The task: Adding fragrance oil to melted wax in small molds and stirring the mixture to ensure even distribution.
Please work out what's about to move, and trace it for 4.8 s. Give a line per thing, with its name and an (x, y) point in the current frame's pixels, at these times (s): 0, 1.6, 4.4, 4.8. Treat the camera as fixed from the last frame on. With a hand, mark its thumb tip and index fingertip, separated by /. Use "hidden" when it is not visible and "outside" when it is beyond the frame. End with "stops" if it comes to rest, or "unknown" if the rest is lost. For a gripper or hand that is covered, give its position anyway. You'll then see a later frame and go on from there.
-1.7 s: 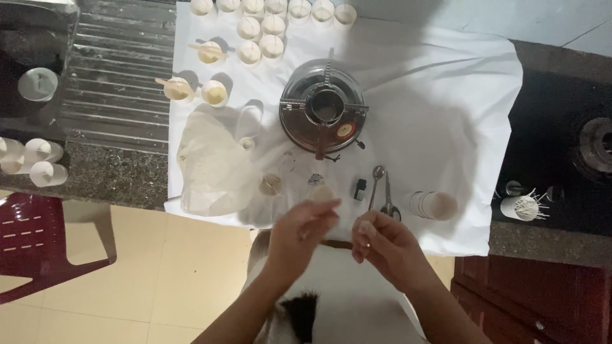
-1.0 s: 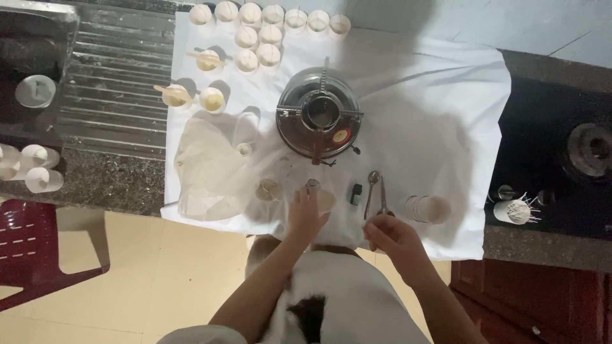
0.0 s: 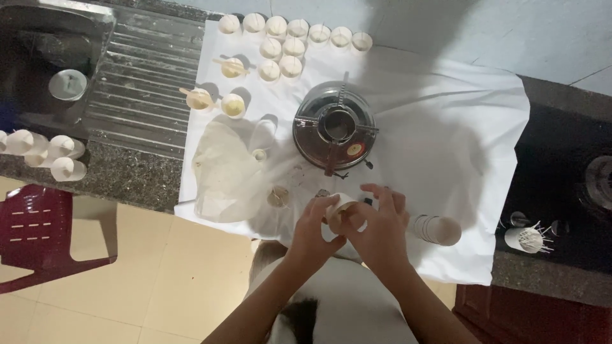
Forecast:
paper cup mold: (342, 215) (338, 222) (319, 208) (319, 208)
left hand: (344, 236)/(339, 195) (338, 241)/(330, 206) (205, 116)/(206, 119) (216, 111)/(215, 120)
right hand: (340, 217)/(348, 216) (333, 229)/(344, 221) unknown

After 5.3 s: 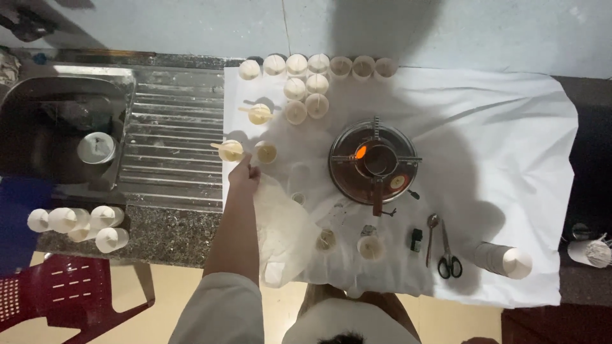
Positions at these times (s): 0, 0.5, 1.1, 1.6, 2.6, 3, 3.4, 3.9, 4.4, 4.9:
wooden craft stick: (229, 150) (208, 146) (383, 280) (379, 271) (377, 261) (378, 262) (379, 260) (382, 256) (388, 251) (378, 252)
left hand: (248, 153)/(247, 162) (233, 166)/(233, 163) (351, 275)/(346, 285) (354, 264)/(352, 266) (356, 258)/(354, 260) (353, 259)/(354, 259) (356, 258)/(356, 258) (354, 247)/(358, 240) (369, 258)/(366, 253) (375, 253)/(370, 255)

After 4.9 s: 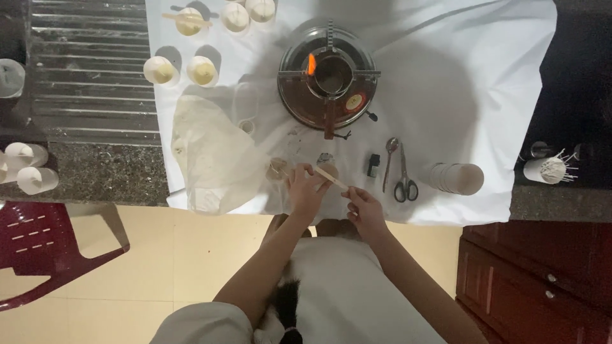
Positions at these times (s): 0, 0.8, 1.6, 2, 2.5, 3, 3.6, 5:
small metal melting pot with handle: (332, 74) (332, 74) (332, 74) (332, 74) (331, 71) (331, 71) (367, 99) (340, 161)
left hand: (331, 181)/(326, 183) (328, 179)/(323, 180) (309, 193)/(305, 189) (295, 216)/(293, 210) (270, 222)/(273, 221) (259, 223)/(267, 226) (240, 255)/(249, 258) (248, 298)/(255, 299)
right hand: (351, 188)/(347, 188) (349, 184)/(346, 185) (348, 181)/(349, 180) (339, 145)/(344, 131) (345, 120)/(342, 132) (354, 112)/(349, 116) (400, 148)/(390, 160) (374, 192)/(373, 191)

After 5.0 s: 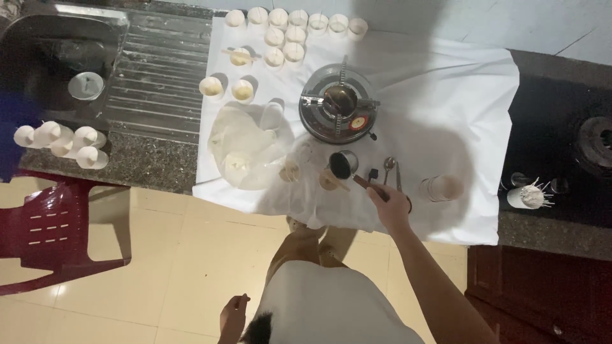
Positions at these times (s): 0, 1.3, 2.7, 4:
small metal melting pot with handle: (342, 164) (336, 167) (352, 146) (344, 99)
right hand: (369, 189)/(369, 192) (367, 193)/(369, 185) (394, 163)/(385, 164) (350, 118)/(347, 131)

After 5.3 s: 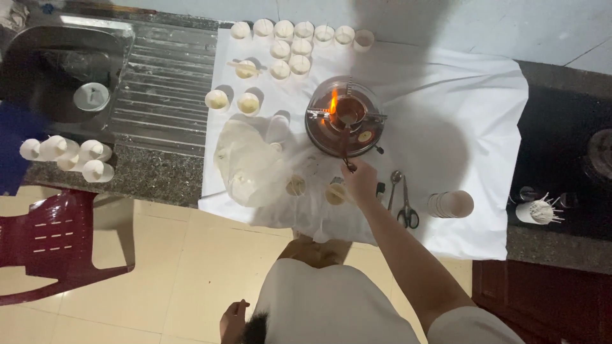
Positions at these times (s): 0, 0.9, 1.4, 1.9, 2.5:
paper cup mold: (336, 193) (336, 193) (337, 194) (337, 201) (309, 207)
wooden craft stick: (338, 194) (338, 194) (339, 196) (340, 203) (318, 205)
left hand: (243, 299)/(250, 306) (328, 220)/(319, 200) (341, 206)/(331, 182) (342, 213)/(330, 191) (318, 221)/(298, 191)
right hand: (342, 164)/(344, 168) (366, 232)/(367, 232) (387, 259)/(384, 263) (381, 253)/(376, 256) (381, 268)/(376, 272)

